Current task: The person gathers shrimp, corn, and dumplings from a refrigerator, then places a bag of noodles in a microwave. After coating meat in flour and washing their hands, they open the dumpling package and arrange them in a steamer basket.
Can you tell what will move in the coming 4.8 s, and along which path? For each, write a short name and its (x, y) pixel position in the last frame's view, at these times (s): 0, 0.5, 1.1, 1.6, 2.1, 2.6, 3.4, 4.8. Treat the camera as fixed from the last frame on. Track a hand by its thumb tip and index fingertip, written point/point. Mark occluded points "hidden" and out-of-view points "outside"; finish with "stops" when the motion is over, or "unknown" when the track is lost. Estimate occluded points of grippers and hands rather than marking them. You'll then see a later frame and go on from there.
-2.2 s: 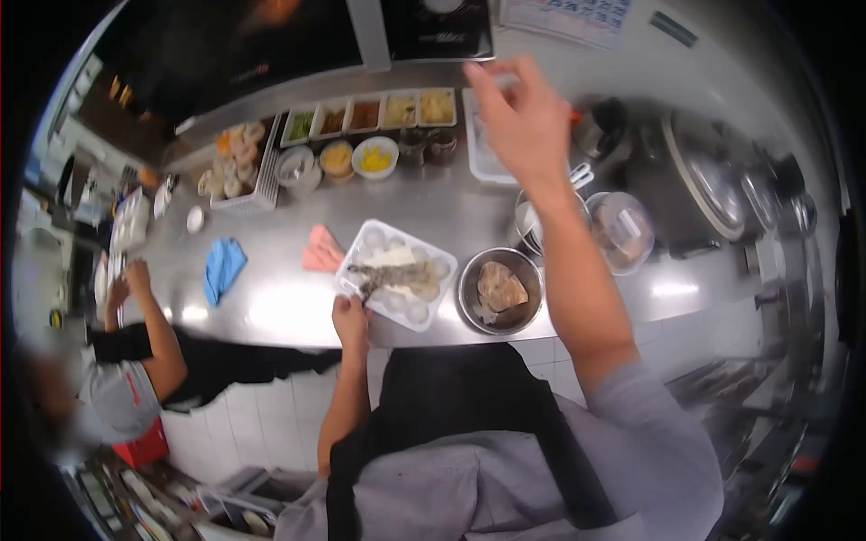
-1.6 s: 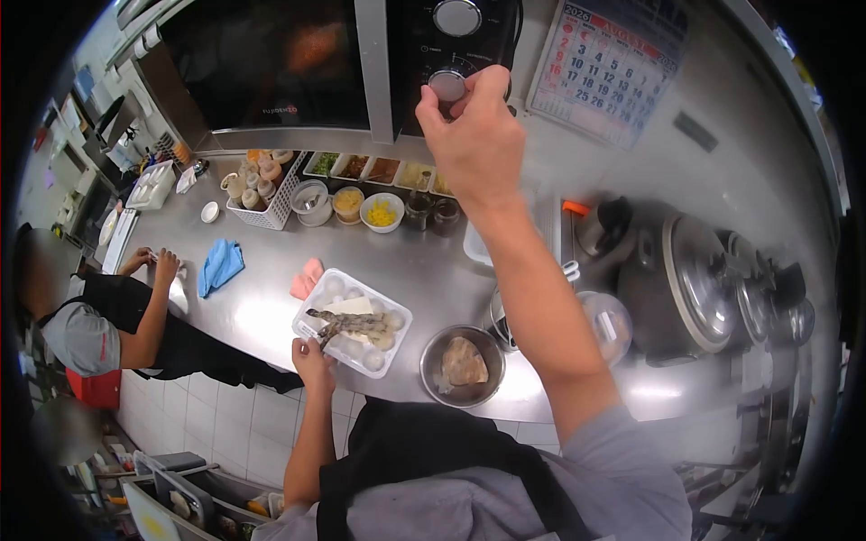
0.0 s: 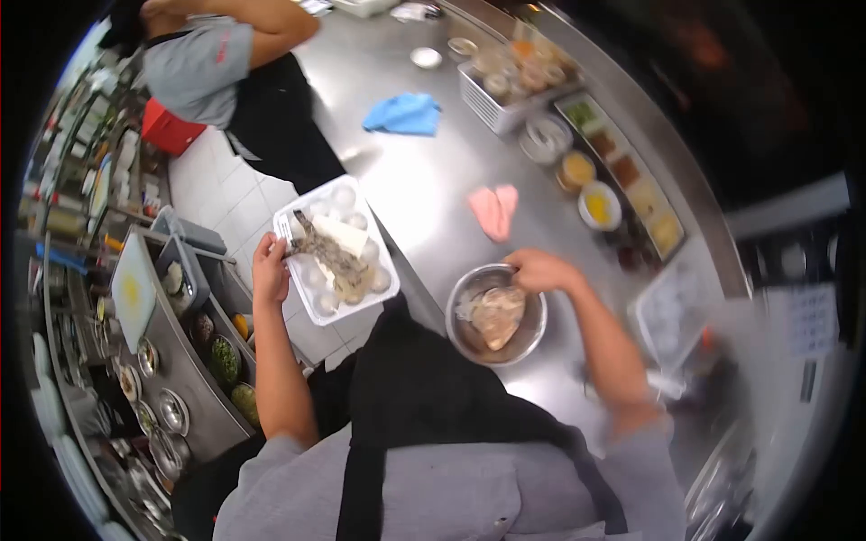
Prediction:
white plastic tray of dumplings: (336, 250) (190, 269) (130, 178) (109, 179) (108, 187) (106, 174) stops
bunch of raw shrimp: (333, 257) (175, 268) (123, 174) (104, 173) stops
small steel mixing bowl: (497, 315) (218, 238) (166, 143) (148, 111) (121, 117) (103, 150) stops
portion of raw meat: (498, 315) (207, 240) (155, 145) (139, 114) (116, 116) (98, 142) (105, 149) (98, 139)
small clear plastic bag: (491, 312) (199, 236) (150, 141) (133, 113) (113, 114) (99, 143) (105, 150) (98, 140)
left hand: (284, 236)/(281, 238) (152, 278)/(151, 279) (110, 192)/(110, 192) (100, 185)/(100, 187) (100, 191)/(102, 192) (94, 146)/(94, 145) (106, 152)/(106, 154) (97, 143)/(99, 147)
right hand: (517, 283)/(501, 278) (225, 215)/(229, 217) (168, 133)/(170, 135) (147, 104)/(150, 105) (123, 108)/(123, 110) (99, 144)/(101, 145) (103, 152)/(105, 152) (97, 142)/(96, 143)

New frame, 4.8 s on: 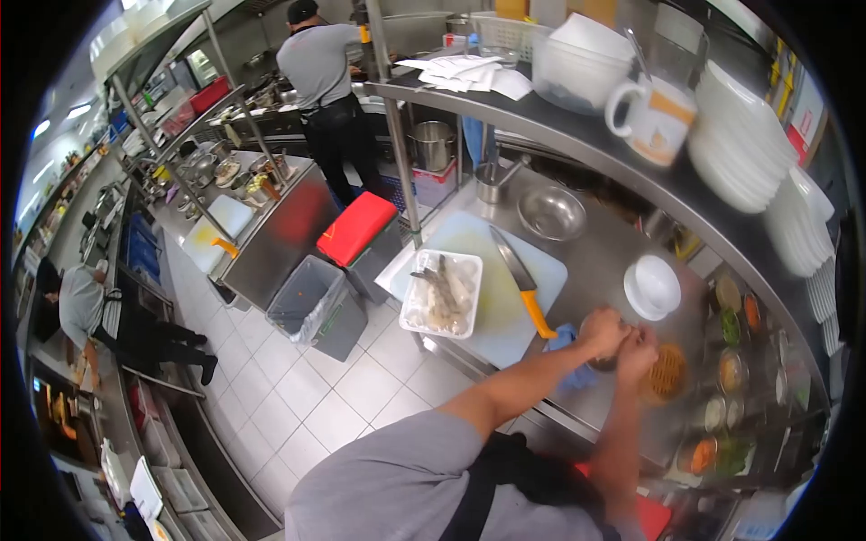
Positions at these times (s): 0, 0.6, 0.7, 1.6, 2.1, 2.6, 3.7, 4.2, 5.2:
small steel mixing bowl: (606, 352) (606, 352) (606, 352) (606, 352) (606, 352) (606, 341) (626, 475) outside hidden
portion of raw meat: (624, 337) (631, 338) (629, 342) (621, 333) (621, 332) (598, 341) (648, 493) hidden hidden
small clear plastic bag: (624, 334) (631, 336) (628, 340) (623, 322) (623, 293) (346, 239) hidden hidden hidden
left hand: (626, 323)/(614, 319) (622, 344)/(619, 332) (619, 344)/(615, 330) (609, 325)/(622, 313) (623, 290)/(622, 288) (333, 230)/(339, 234) (630, 458)/(633, 460) outside unknown
right hand: (637, 327)/(640, 319) (644, 341)/(640, 334) (638, 339)/(633, 333) (638, 305)/(635, 306) (651, 304)/(655, 296) (621, 353)/(624, 348) (630, 504)/(659, 482) outside unknown

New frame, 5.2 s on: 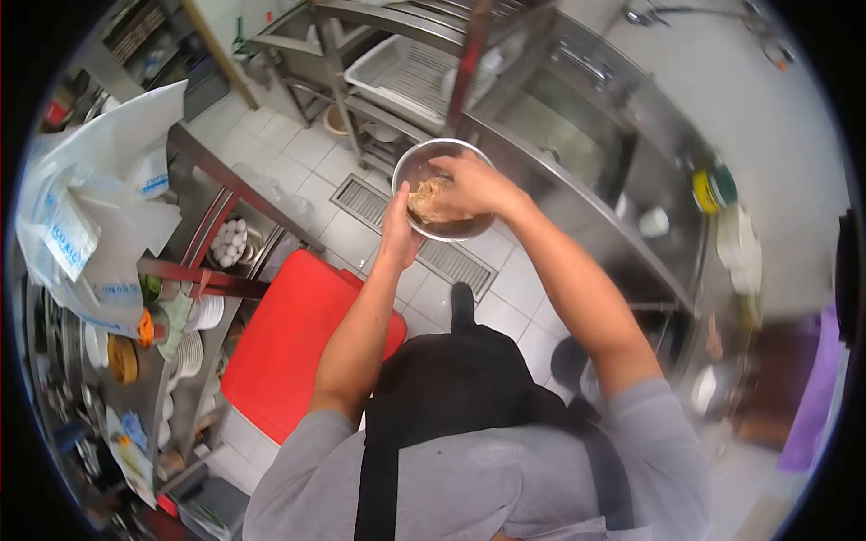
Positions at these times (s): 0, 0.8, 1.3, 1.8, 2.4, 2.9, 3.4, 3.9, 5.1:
small steel mixing bowl: (444, 189) (244, 77) (176, 90) (153, 105) (146, 94) (151, 91) (153, 87) (152, 109) (160, 79)
portion of raw meat: (432, 200) (230, 71) (172, 80) (151, 97) (143, 92) (147, 85) (151, 78) (149, 102) (154, 76)
left hand: (402, 181)/(423, 178) (217, 88)/(235, 85) (161, 102)/(167, 106) (137, 111)/(142, 121) (132, 102)/(139, 103) (138, 100)/(147, 99) (139, 95)/(148, 93) (134, 117)/(144, 121) (147, 85)/(155, 84)
right hand: (433, 202)/(429, 170) (242, 78)/(242, 78) (153, 69)/(155, 72) (150, 115)/(148, 118) (148, 98)/(138, 106) (153, 86)/(141, 98) (153, 73)/(147, 82) (138, 97)/(133, 104) (160, 79)/(150, 86)

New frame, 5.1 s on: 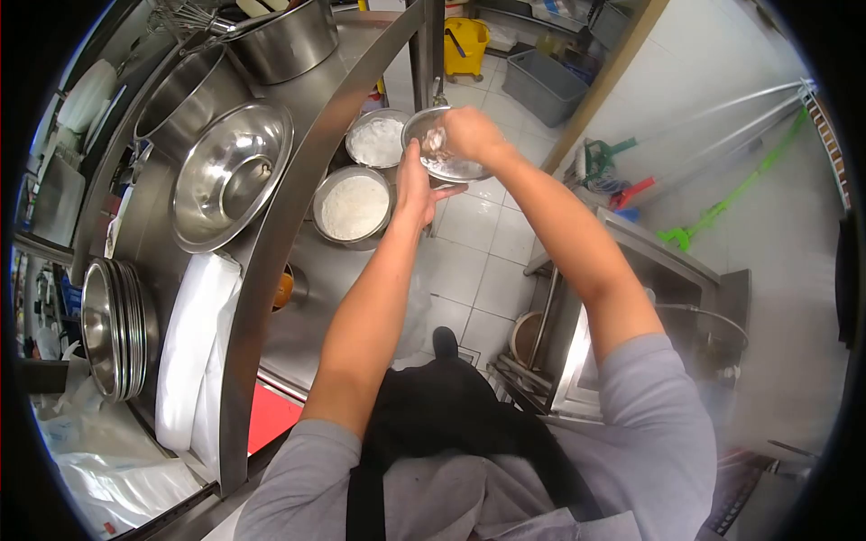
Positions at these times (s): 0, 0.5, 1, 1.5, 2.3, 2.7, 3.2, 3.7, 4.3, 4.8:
small steel mixing bowl: (448, 145) (456, 158) (443, 150) (403, 224) (450, 206) (451, 278) (436, 442) (370, 521) (220, 499) (157, 446)
portion of raw meat: (436, 142) (444, 160) (434, 157) (397, 235) (444, 219) (435, 279) (432, 439) (359, 517) (217, 493) (155, 447)
left hand: (413, 138)/(437, 139) (422, 150)/(438, 150) (402, 146)/(426, 146) (356, 218)/(382, 219) (408, 199)/(432, 200) (406, 283)/(422, 269) (388, 448)/(421, 439) (332, 524)/(359, 521) (197, 498)/(210, 492) (142, 445)/(151, 439)
right hand: (447, 147)/(433, 123) (462, 159)/(445, 136) (459, 156)/(440, 146) (384, 162)/(374, 158) (425, 166)/(418, 159) (433, 301)/(436, 268) (430, 472)/(431, 439) (355, 540)/(347, 524) (215, 500)/(210, 489) (149, 450)/(146, 442)

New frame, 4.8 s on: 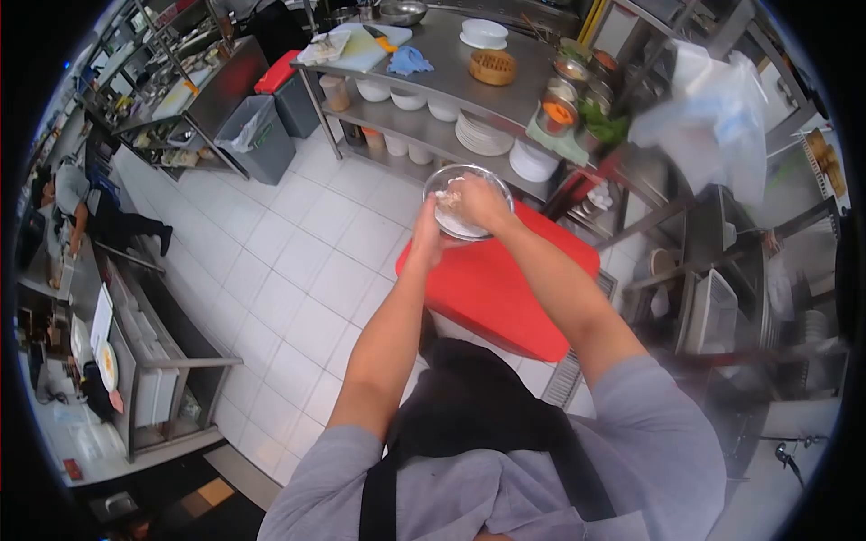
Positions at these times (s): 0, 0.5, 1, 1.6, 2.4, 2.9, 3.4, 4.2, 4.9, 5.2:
bunch of raw shrimp: (322, 50) (322, 50) (322, 50) (334, 44) (337, 43) (352, 30) (518, 31) (597, 48) (653, 69) (657, 66)
small steel mixing bowl: (467, 202) (441, 98) (432, 38) (445, 25) stops
portion of raw meat: (455, 206) (435, 99) (432, 40) (446, 31) stops
left hand: (431, 191)/(446, 192) (411, 77)/(428, 89) (418, 31)/(421, 37) (347, 20)/(338, 27) (359, 27)/(347, 30) (368, 14)/(360, 18) outside/(526, 5) (649, 61)/(648, 62) (655, 65)/(658, 57) (659, 65)/(661, 58)
right hand: (456, 198)/(451, 187) (445, 71)/(443, 72) (482, 64)/(485, 64) (464, 264)/(468, 268) (475, 290)/(473, 297) (462, 298)/(461, 303) (444, 333)/(435, 335) (384, 177)/(390, 190) (375, 235)/(367, 237) (363, 240)/(356, 242)

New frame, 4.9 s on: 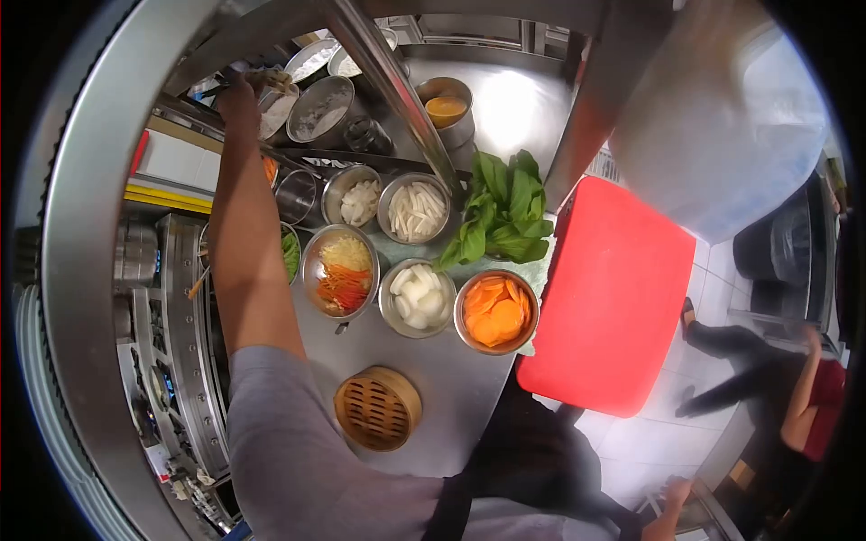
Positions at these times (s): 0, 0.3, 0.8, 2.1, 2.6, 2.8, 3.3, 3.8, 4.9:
left hand: (260, 77)/(240, 73) (262, 68)/(242, 67) (343, 47)/(334, 46) outside unknown
right hand: (670, 474)/(668, 477) (670, 478)/(668, 481) (667, 468)/(667, 468) (648, 446)/(652, 442) unknown

